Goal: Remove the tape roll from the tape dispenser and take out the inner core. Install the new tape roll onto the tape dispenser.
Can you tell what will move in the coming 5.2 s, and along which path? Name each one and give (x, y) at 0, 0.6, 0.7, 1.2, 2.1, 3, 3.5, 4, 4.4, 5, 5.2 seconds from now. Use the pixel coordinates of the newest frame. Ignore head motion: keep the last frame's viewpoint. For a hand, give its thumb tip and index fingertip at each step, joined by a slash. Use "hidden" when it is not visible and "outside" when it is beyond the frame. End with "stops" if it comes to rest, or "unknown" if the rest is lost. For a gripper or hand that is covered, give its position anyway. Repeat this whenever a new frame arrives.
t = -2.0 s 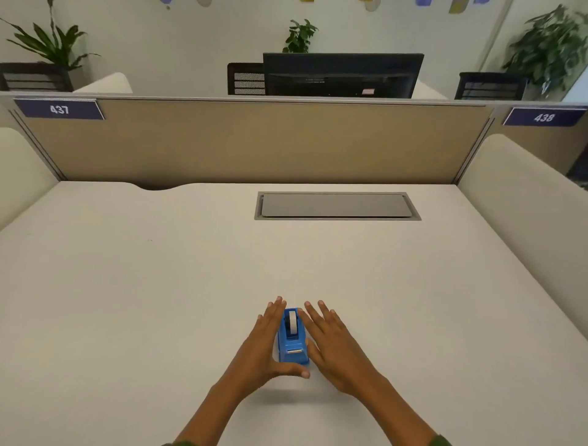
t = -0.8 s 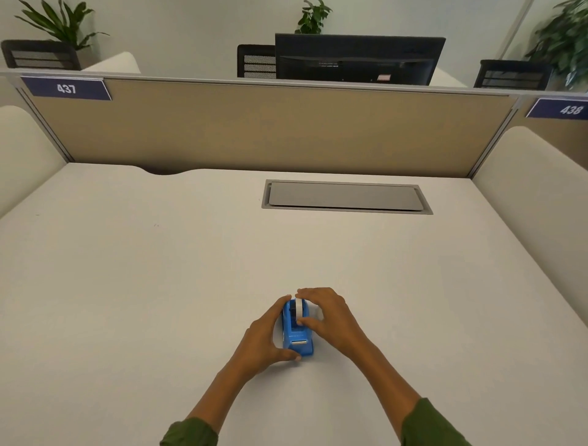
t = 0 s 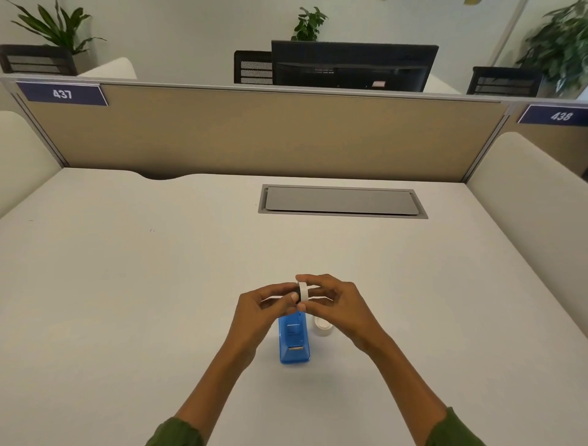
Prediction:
small used tape roll: (303, 292) (311, 277) (312, 270) (293, 278) stops
black plastic inner core: (300, 292) (292, 296) (289, 297) (283, 296) (312, 302) (316, 313) (305, 333) (305, 323) hidden hidden hidden
full clear tape roll: (322, 325) (322, 325) (322, 325) (322, 325) (328, 302) (312, 314) (299, 335) (300, 323) (291, 316) stops
left hand: (296, 295)/(297, 285) (283, 292)/(287, 291) (281, 294)/(285, 290) (277, 295)/(282, 288) (305, 302)/(307, 293) (305, 312)/(307, 307) (298, 335)/(298, 326) (280, 338)/(280, 317) (300, 357)/(275, 297) (301, 352)/(281, 300) (301, 352)/(281, 300)
right hand: (299, 305)/(297, 278) (306, 287)/(312, 261) (304, 280)/(313, 261) (291, 290)/(294, 263) (326, 322)/(326, 285) (308, 330)/(307, 297) (308, 340)/(303, 324) (305, 327)/(303, 312) (294, 317)/(294, 304) (296, 319)/(295, 304) (295, 320)/(295, 308)

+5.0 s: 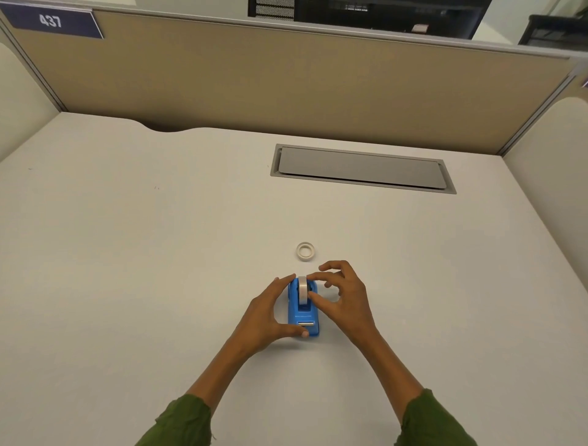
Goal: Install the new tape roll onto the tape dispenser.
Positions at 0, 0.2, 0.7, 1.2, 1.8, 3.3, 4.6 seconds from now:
left hand: (311, 328)/(292, 272) (311, 328)/(292, 272) (313, 328)/(293, 272) (309, 322)/(291, 270) (308, 301)/(300, 270) stops
right hand: (308, 294)/(308, 279) (307, 294)/(307, 283) (327, 286)/(325, 266) (301, 304)/(300, 273) (302, 294)/(303, 275) (301, 282)/(301, 277) (302, 273)/(303, 272)

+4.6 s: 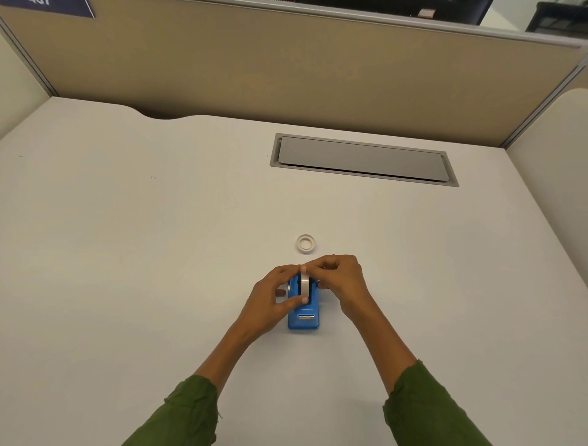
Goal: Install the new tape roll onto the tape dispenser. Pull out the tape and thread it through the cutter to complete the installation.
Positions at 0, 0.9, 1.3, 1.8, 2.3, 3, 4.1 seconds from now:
left hand: (305, 294)/(299, 264) (305, 289)/(302, 263) (306, 287)/(303, 265) (305, 290)/(302, 265) (306, 297)/(299, 266) (306, 298)/(300, 266) (310, 325)/(304, 271)
right hand: (302, 266)/(304, 265) (304, 266)/(304, 262) (305, 281)/(306, 267) (308, 266)/(307, 263) (304, 274)/(302, 268) (306, 269)/(308, 272) (307, 297)/(311, 299)

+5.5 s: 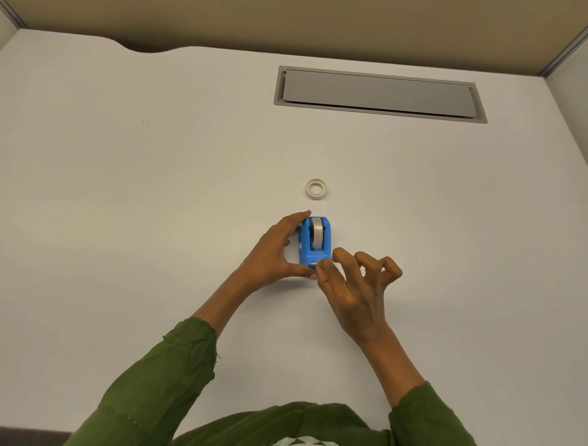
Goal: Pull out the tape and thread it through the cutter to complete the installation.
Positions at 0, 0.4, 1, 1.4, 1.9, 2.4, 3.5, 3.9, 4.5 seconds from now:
left hand: (320, 270)/(308, 213) (319, 270)/(307, 212) (318, 270)/(306, 212) (320, 269)/(307, 212) (320, 269)/(307, 213) (320, 271)/(307, 211) (323, 258)/(303, 211) (325, 270)/(304, 211) (322, 263)/(315, 211)
right hand: (326, 260)/(330, 259) (324, 264)/(330, 263) (324, 266)/(329, 262) (332, 267)/(325, 263) (346, 277)/(326, 261) (344, 280)/(349, 271) (317, 227)/(316, 214) (318, 221)/(318, 208) (317, 253)/(319, 218)

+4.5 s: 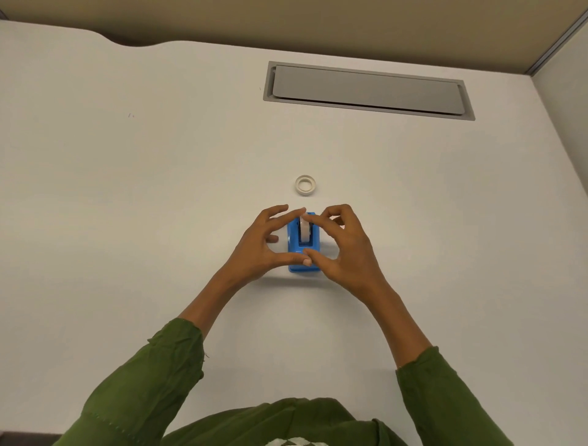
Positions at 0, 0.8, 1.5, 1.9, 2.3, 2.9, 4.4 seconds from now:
left hand: (310, 259)/(303, 207) (304, 237)/(304, 209) (305, 235)/(305, 209) (304, 235)/(303, 209) (304, 235)/(301, 209) (306, 239)/(305, 210) (306, 228)/(310, 209)
right hand: (305, 249)/(307, 214) (312, 236)/(313, 230) (316, 218)/(312, 218) (314, 217)/(311, 212) (316, 214)/(319, 207) (319, 227)/(319, 226) (322, 234)/(322, 228)

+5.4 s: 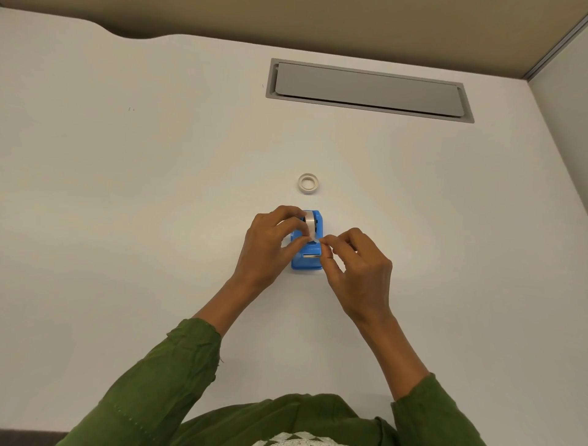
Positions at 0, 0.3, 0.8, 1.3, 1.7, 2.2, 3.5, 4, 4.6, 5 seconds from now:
black plastic inner core: hidden hidden hidden hidden hidden (306, 212) (307, 234) (304, 227) (307, 237) (313, 252)
full clear tape roll: (310, 224) (309, 224) (308, 224) (307, 225) (307, 224) (305, 210) (306, 232) (305, 227) (308, 237) (318, 258)
left hand: (310, 238)/(305, 234) (310, 234)/(311, 229) (308, 212)/(305, 213) (310, 212)/(305, 208) (309, 211)/(309, 206) (325, 211)/(314, 186) (331, 228)/(321, 218) (332, 217)/(330, 206) (331, 220)/(336, 222) (342, 237)/(353, 246)
right hand: (325, 244)/(327, 239) (326, 237)/(325, 233) (321, 211)/(320, 211) (322, 201)/(319, 202) (321, 201)/(319, 200) (337, 187)/(332, 189) (344, 199)/(343, 208) (346, 197)/(342, 207) (368, 191)/(357, 210) (343, 229)/(339, 227)

